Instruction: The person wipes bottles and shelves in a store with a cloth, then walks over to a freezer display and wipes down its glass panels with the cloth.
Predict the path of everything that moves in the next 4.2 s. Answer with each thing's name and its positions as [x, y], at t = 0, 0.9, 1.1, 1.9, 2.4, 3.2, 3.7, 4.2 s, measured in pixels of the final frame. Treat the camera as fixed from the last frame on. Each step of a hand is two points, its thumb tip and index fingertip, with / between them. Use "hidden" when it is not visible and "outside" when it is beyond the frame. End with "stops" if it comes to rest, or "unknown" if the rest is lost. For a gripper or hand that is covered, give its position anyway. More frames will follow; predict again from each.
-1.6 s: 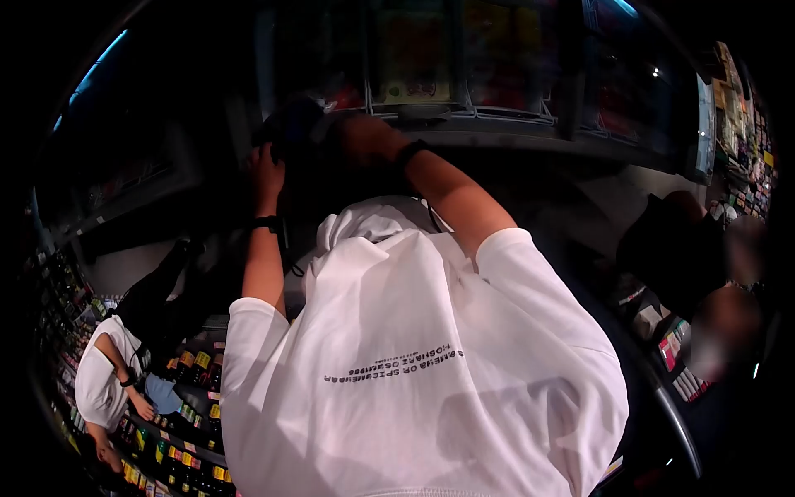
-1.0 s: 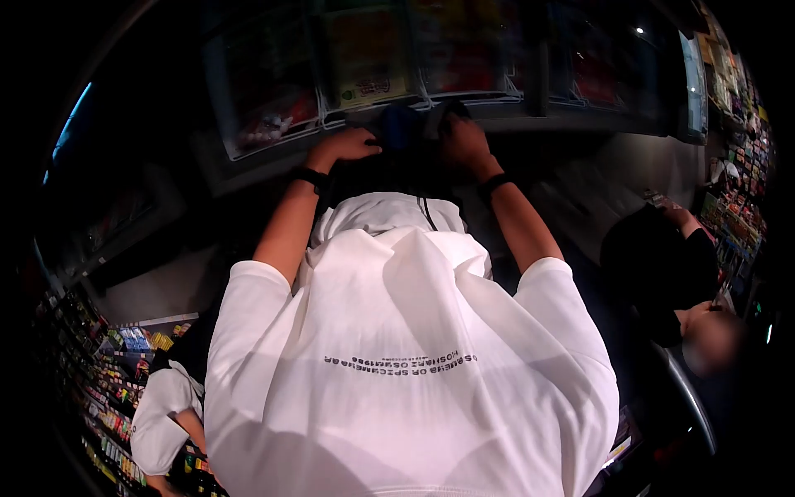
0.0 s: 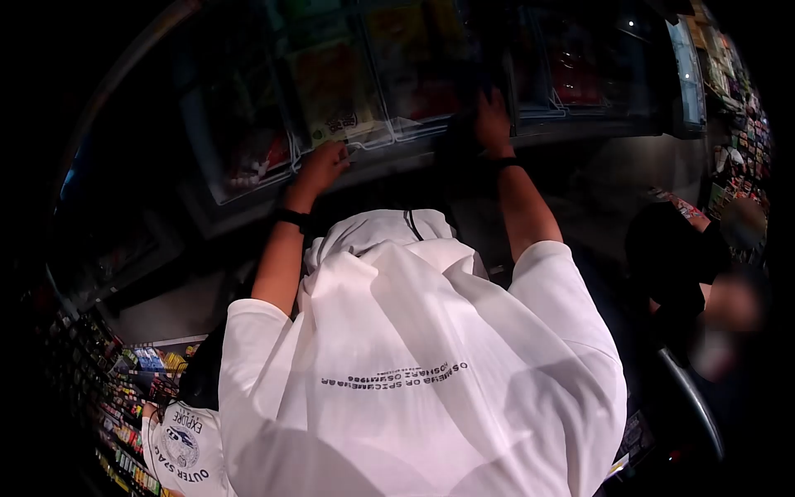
dark blue cloth: [470, 114] [382, 134] [393, 124] [467, 116] [330, 76] [475, 86] [466, 100] [488, 136]
left hand: [347, 163]/[344, 154] [373, 178]/[367, 155] [382, 148]/[371, 127] [459, 123]/[464, 97] [310, 64]/[300, 56] [456, 84]/[457, 65] [453, 105]/[451, 73] [467, 148]/[467, 135]
right hand: [485, 109]/[483, 86] [371, 150]/[381, 126] [386, 130]/[398, 107] [610, 386]/[626, 395] [591, 233]/[601, 239] [485, 110]/[478, 84] [503, 97]/[502, 81] [510, 147]/[516, 134]

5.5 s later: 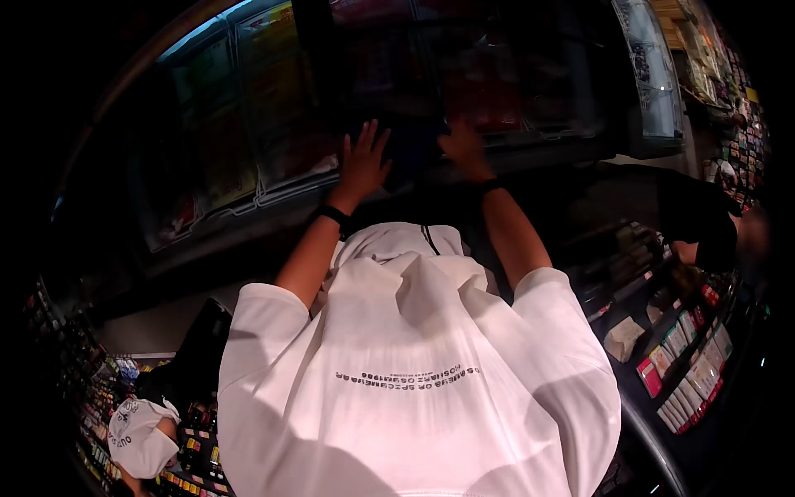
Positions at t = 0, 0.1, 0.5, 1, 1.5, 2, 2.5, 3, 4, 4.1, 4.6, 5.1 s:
dark blue cloth: [410, 147] [437, 140] [412, 142] [357, 142] [496, 79] [519, 114] [424, 128] [571, 136] [387, 146] [387, 148] [413, 124] [487, 71]
left hand: [392, 158]/[392, 127] [412, 153]/[419, 123] [383, 154]/[390, 134] [345, 164]/[333, 145] [490, 113]/[489, 84] [507, 132]/[502, 112] [385, 133]/[359, 118] [552, 142]/[557, 135] [344, 171]/[336, 160] [348, 175]/[338, 164] [363, 154]/[351, 148] [438, 69]/[426, 67]
right hand: [445, 137]/[454, 126] [473, 137]/[482, 123] [414, 165]/[424, 131] [370, 140]/[355, 125] [534, 78]/[532, 64] [531, 113]/[534, 112] [479, 150]/[477, 132] [578, 148]/[587, 137] [443, 164]/[429, 154] [446, 164]/[429, 156] [476, 136]/[462, 118] [535, 99]/[533, 82]

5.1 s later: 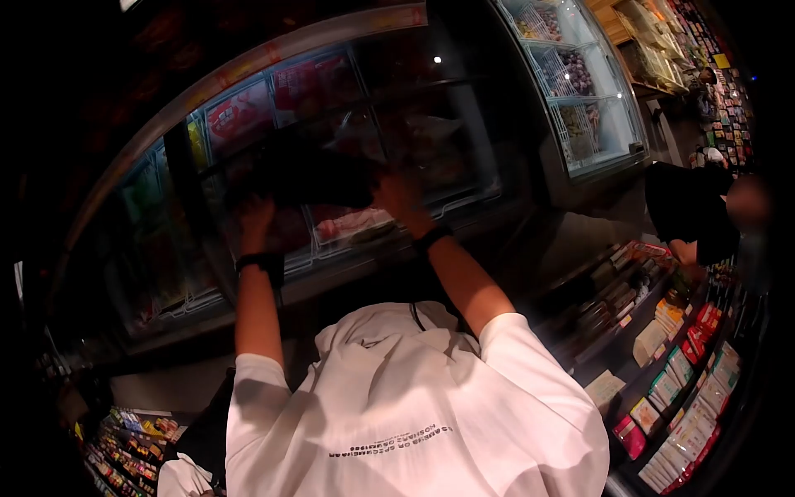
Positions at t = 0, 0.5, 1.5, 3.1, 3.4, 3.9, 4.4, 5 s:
dark blue cloth: [313, 176] [482, 168] [299, 228] [315, 216] [418, 201] [276, 280] [275, 293] [383, 266]
left hand: [267, 191]/[261, 191] [449, 155]/[441, 132] [245, 238]/[221, 243] [318, 195]/[307, 183] [400, 239]/[399, 217] [276, 307]/[273, 291] [289, 313]/[282, 310] [350, 276]/[351, 253]
right hand: [374, 189]/[371, 168] [498, 211]/[513, 195] [360, 209]/[354, 192] [375, 194]/[358, 183] [420, 222]/[417, 199] [275, 286]/[261, 270] [278, 292]/[263, 284] [404, 257]/[413, 239]

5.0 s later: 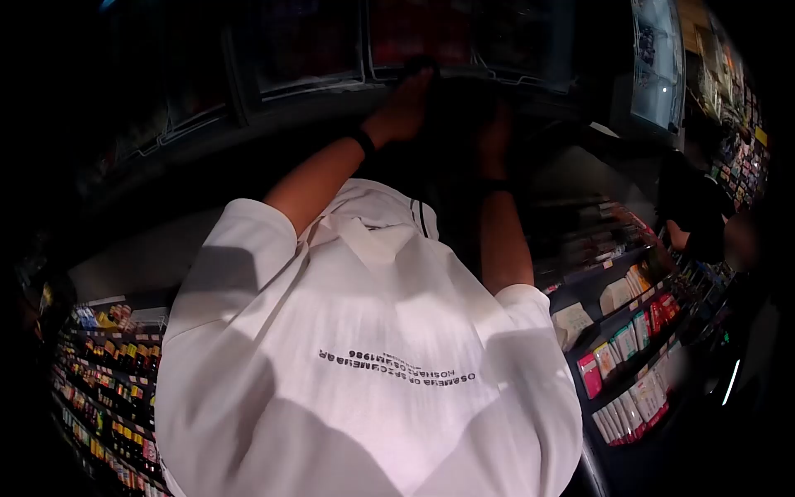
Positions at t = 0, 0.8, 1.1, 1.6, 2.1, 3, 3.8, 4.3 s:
dark blue cloth: [457, 109] [376, 80] [507, 77] [426, 63] [502, 66] [300, 96] [527, 40] [323, 15]
left hand: [417, 109]/[429, 82] [387, 99]/[348, 71] [483, 89]/[480, 60] [415, 95]/[405, 68] [496, 77]/[506, 55] [281, 115]/[260, 96] [514, 31]/[514, 7] [278, 0]/outside
right hand: [480, 108]/[494, 93] [446, 89]/[439, 76] [534, 77]/[540, 61] [461, 80]/[451, 57] [536, 86]/[533, 71] [375, 98]/[348, 89] [521, 72]/[545, 47] [372, 60]/[364, 42]

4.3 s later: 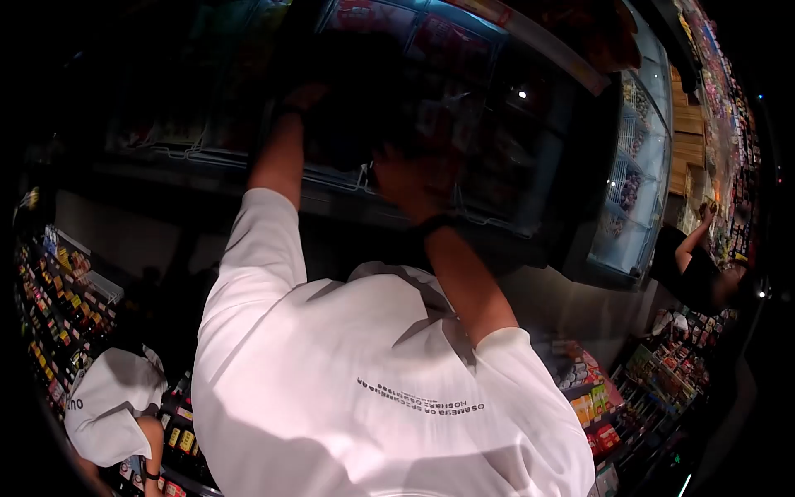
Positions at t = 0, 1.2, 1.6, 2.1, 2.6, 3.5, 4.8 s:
dark blue cloth: [352, 118] [517, 245] [518, 246] [525, 259] [592, 283] [621, 282] [645, 284]
left hand: [327, 87]/[327, 74] [514, 251]/[506, 246] [504, 236]/[500, 215] [528, 252]/[539, 238] [582, 288]/[593, 282] [620, 288]/[626, 279] [643, 292]/[648, 283]
right hand: [370, 173]/[371, 155] [530, 255]/[534, 252] [519, 261]/[523, 251] [528, 281]/[540, 270] [576, 288]/[594, 288] [615, 283]/[626, 279] [639, 285]/[645, 278]

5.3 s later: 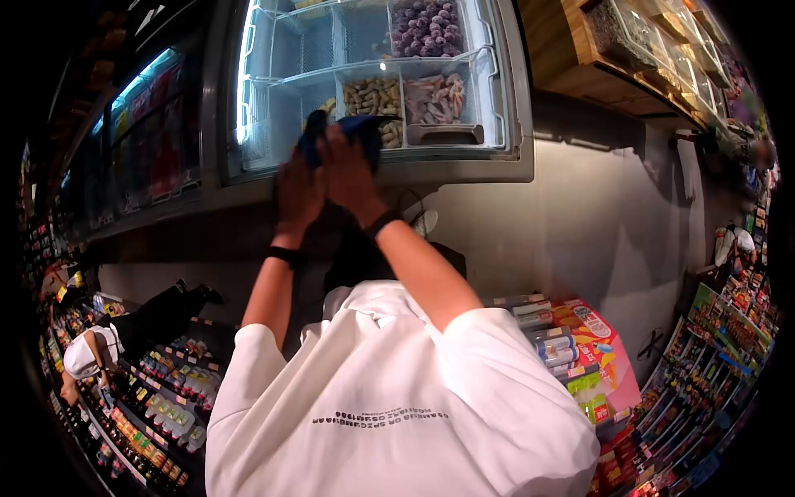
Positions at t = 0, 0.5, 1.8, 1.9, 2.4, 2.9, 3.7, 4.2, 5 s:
dark blue cloth: [338, 140] [332, 153] [284, 147] [283, 143] [274, 133] [376, 126] [275, 171] [257, 179] [210, 157]
left hand: [320, 167]/[303, 150] [313, 157]/[309, 150] [269, 173]/[267, 163] [268, 171]/[266, 158] [276, 152]/[274, 132] [359, 168]/[358, 163] [264, 199]/[262, 178] [246, 208]/[246, 196] [204, 170]/[197, 157]
right hand: [319, 166]/[322, 135] [356, 165]/[359, 149] [303, 140]/[287, 119] [289, 138]/[271, 118] [289, 121]/[268, 111] [406, 133]/[390, 107] [298, 168]/[302, 159] [278, 190]/[279, 168] [201, 173]/[193, 155]

